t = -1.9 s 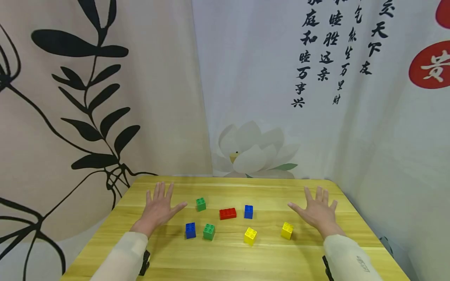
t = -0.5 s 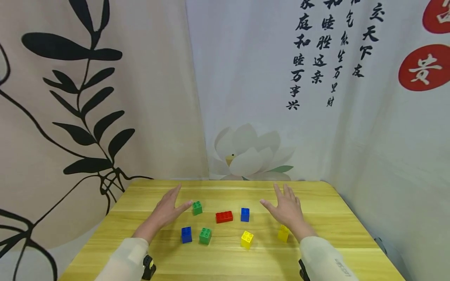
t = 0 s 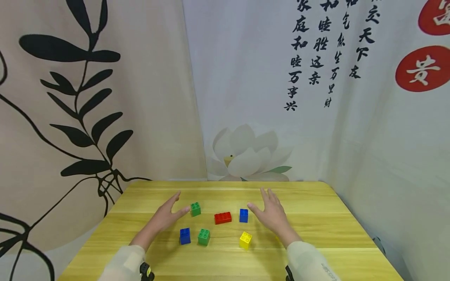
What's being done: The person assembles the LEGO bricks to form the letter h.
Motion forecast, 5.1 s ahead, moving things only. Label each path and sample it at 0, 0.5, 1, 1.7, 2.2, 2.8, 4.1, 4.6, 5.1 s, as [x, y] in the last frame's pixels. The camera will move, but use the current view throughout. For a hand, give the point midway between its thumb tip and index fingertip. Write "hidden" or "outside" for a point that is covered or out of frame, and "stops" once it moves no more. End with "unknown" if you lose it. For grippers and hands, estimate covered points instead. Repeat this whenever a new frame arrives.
blue square brick: [185, 236] [185, 236] [185, 236] [185, 236] [185, 236] [185, 235] [183, 233] [188, 227] [194, 226]
left hand: [180, 198] [179, 205] [179, 212] [180, 225] [180, 231] [180, 233] [178, 231] [183, 224] [190, 223]
right hand: [250, 195] [240, 199] [224, 205] [211, 218] [205, 228] [201, 234] stops

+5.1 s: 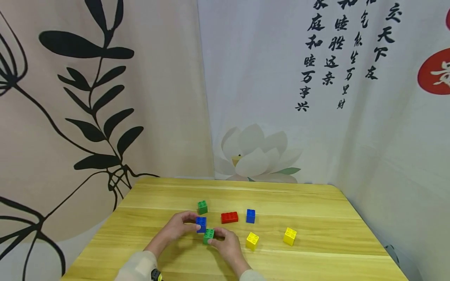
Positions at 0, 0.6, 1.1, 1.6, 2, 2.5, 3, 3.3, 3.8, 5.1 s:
blue square brick: [201, 225] [207, 228] [208, 229] stops
left hand: [197, 221] [202, 224] [203, 225] [203, 225] [203, 226] [204, 226] [203, 226] [203, 226] [202, 225] [214, 195]
right hand: [206, 235] [205, 235] [205, 235] [205, 236] [204, 236] [204, 236] [204, 236] [204, 236] [207, 235] [235, 207]

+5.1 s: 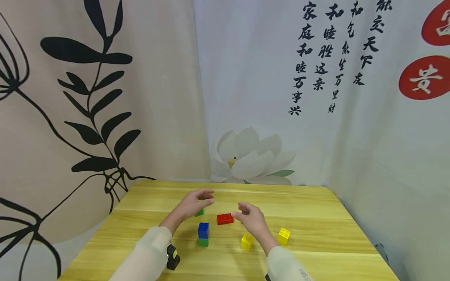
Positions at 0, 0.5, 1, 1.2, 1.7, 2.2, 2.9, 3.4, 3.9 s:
left hand: [210, 196] [222, 195] [235, 202] [240, 206] [244, 218] [243, 228] [243, 236] stops
right hand: [230, 208] [254, 203] [273, 203] [278, 206] [285, 213] [287, 220] [284, 230] [282, 233] [282, 234]

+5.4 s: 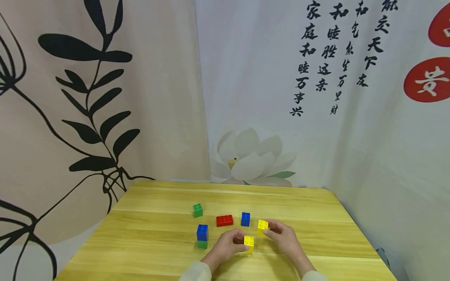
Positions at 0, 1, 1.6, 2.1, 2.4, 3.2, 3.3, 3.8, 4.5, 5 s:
yellow square brick: [262, 227] [251, 234] stops
left hand: [244, 242] [244, 243] [244, 243] [244, 243] [244, 243] [245, 243] [244, 243] [244, 242] [242, 227] [233, 210]
right hand: [260, 225] [248, 232] [246, 233] [246, 234] [247, 234] stops

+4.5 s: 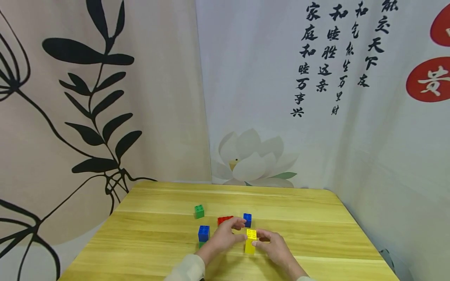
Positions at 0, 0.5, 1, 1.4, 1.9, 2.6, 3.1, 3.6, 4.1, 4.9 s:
red rectangular brick: [224, 219] [224, 219] [224, 219] [224, 219] [224, 219] [224, 219] [224, 219] [226, 219] [225, 219] [219, 208]
left hand: [243, 228] [234, 211] [219, 205] [214, 205] [209, 206] [208, 213] [212, 216] [218, 218] [217, 221] [210, 210]

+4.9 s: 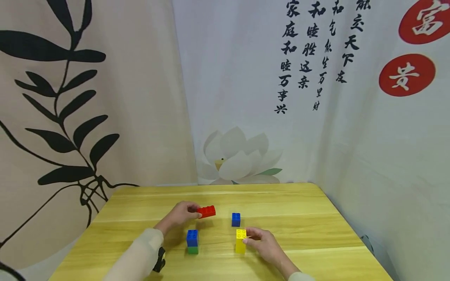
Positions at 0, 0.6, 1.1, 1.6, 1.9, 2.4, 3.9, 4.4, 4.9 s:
yellow square brick: [240, 250] [236, 250] [229, 250] [222, 249] [216, 249] [211, 250] [209, 251] [208, 251] [216, 251]
yellow square brick: [241, 237] [237, 237] [230, 237] [222, 236] [217, 236] [211, 237] [209, 238] [209, 240] [216, 239]
red rectangular brick: [207, 212] [199, 209] [194, 211] [194, 215] [194, 217] [196, 223] [197, 231] [198, 232] [203, 232]
left hand: [197, 213] [189, 210] [184, 211] [185, 215] [185, 217] [188, 222] [187, 229] [189, 231] [194, 230]
right hand: [238, 235] [234, 235] [227, 235] [220, 235] [214, 235] [208, 235] [206, 235] [206, 235] [213, 235]

